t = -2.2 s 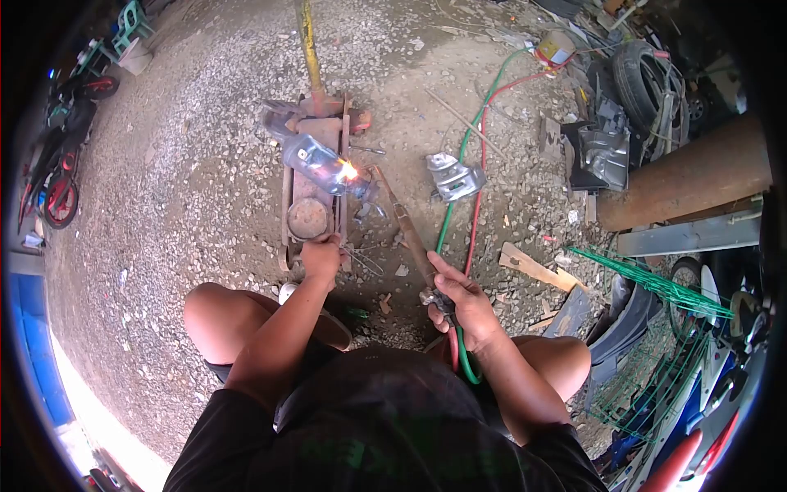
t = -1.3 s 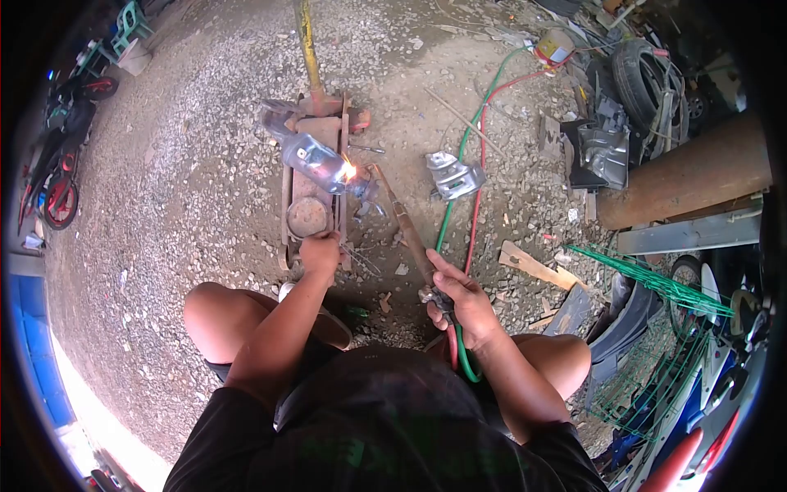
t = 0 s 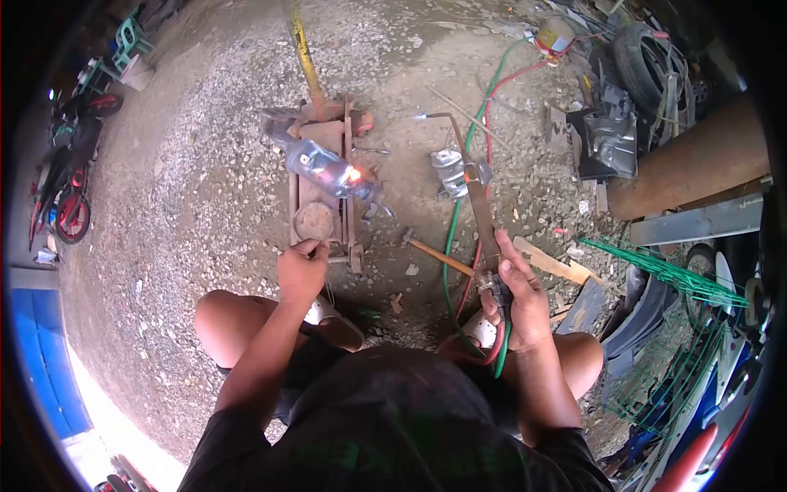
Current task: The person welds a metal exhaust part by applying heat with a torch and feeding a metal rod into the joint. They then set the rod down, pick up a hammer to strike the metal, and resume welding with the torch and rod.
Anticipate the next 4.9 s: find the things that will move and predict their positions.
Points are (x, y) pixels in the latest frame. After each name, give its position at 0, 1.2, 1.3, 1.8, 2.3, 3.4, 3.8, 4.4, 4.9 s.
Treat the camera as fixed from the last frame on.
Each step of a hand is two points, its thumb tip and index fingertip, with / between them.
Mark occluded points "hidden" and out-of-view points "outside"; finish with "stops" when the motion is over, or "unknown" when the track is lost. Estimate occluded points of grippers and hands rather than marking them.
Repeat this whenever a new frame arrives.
gas welding torch with hoses: (481, 214) (400, 252) (405, 248) (406, 249) (394, 261) stops
thin bent metal filler rod: (323, 252) (290, 294) (270, 268) (296, 226) (302, 256) (308, 256) stops
left hand: (325, 243)/(321, 248) (302, 305)/(309, 300) (280, 278)/(288, 277) (289, 242)/(289, 228) (295, 270)/(298, 266) (302, 269)/(307, 265) stops
right hand: (502, 262)/(496, 236) (432, 310)/(429, 277) (433, 305)/(430, 273) (431, 303)/(429, 271) (420, 311)/(416, 280) stops

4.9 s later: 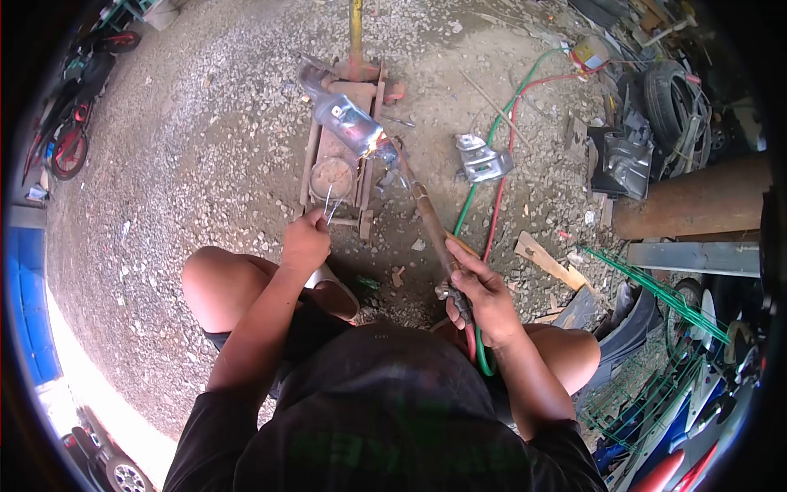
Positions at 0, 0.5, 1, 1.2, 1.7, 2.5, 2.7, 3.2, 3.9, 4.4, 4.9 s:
gas welding torch with hoses: (432, 223) (431, 222) (431, 223) (431, 223) (521, 181) (442, 202) (432, 199) (420, 201) (418, 205) stops
thin bent metal filler rod: (331, 207) (333, 206) (328, 204) (325, 203) (261, 151) (337, 209) stops
left hand: (321, 219)/(326, 218) (322, 217)/(325, 214) (319, 219)/(325, 216) (315, 217)/(322, 217) (252, 168)/(257, 169) (335, 228)/(347, 225) (338, 229)/(349, 227) (337, 229)/(347, 235) stops
right hand: (453, 274)/(448, 246) (453, 274)/(448, 245) (454, 274)/(448, 245) (454, 274)/(448, 245) (539, 261)/(542, 223) (489, 262)/(481, 231) (477, 254)/(470, 223) (457, 253)/(458, 228) (452, 256)/(453, 230) stops

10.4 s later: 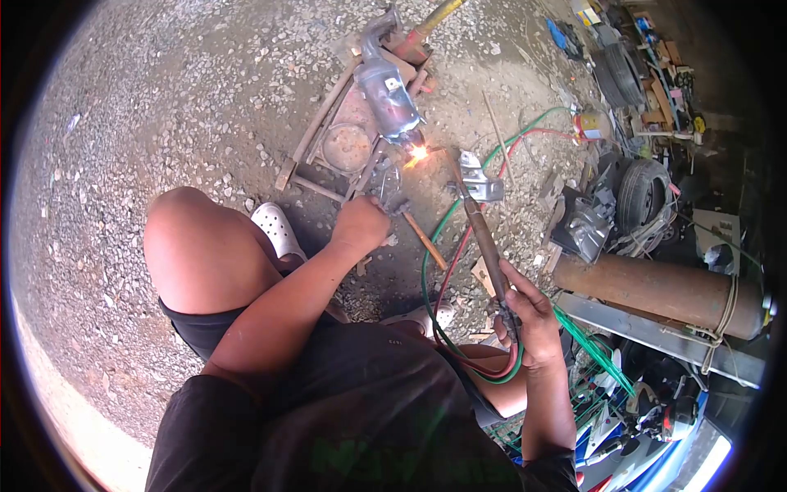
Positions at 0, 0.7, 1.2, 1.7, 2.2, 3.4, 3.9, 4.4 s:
gas welding torch with hoses: (482, 235) (484, 235) (488, 234) (489, 231) (490, 230) (488, 214) stops
right hand: (508, 293)/(503, 264) (511, 294)/(506, 267) (516, 290)/(509, 264) (518, 286)/(512, 260) (519, 284)/(512, 259) (528, 273)/(519, 248) (530, 268)/(521, 245) (529, 267)/(519, 245)

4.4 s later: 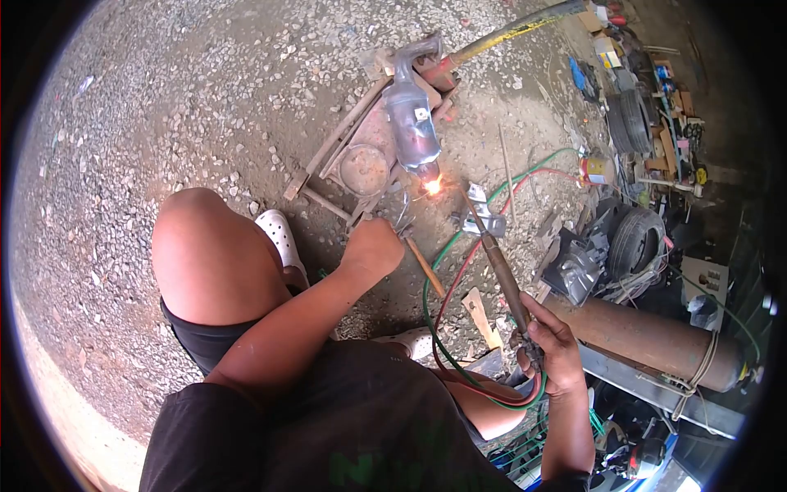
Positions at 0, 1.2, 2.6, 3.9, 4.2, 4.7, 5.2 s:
thin bent metal filler rod: (403, 214) (403, 213) (406, 213) (407, 212) (407, 211) (408, 212) (416, 247)
left hand: (391, 233)/(386, 239) (390, 235)/(387, 238) (393, 229)/(389, 239) (392, 233)/(391, 235) (392, 232)/(391, 236) (392, 231)/(391, 235) (398, 265)/(396, 265)
right hand: (531, 323)/(523, 299) (527, 326)/(522, 298) (524, 326)/(520, 298) (523, 328)/(519, 299) (522, 330)/(518, 301) (516, 335)/(515, 304) (505, 341)/(506, 308)

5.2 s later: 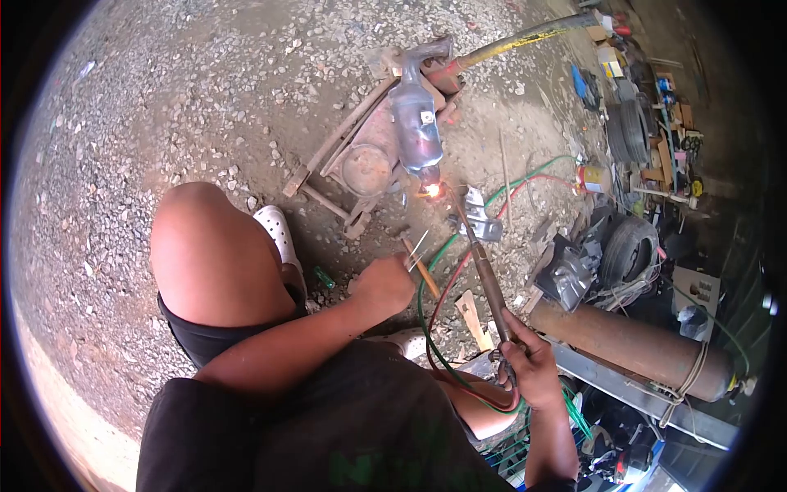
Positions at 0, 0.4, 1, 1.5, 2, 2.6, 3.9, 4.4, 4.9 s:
thin bent metal filler rod: (417, 251) (407, 254) (390, 240) (392, 226) (389, 227) (378, 226) (366, 225) (364, 220) (362, 218)
left hand: (399, 268)/(396, 268) (393, 276)/(387, 279) (382, 271)/(378, 269) (376, 250)/(375, 249) (380, 250)/(370, 256) (369, 243)/(368, 246) (363, 240)/(358, 245) (357, 237)/(353, 243) (352, 235)/(350, 238)
right hand: (502, 346)/(504, 314) (498, 350)/(500, 317) (492, 349)/(496, 317) (488, 350)/(492, 317) (487, 350)/(491, 317) (489, 355)/(494, 322) (491, 358)/(494, 326) (491, 352)/(495, 319) (499, 346)/(500, 312)

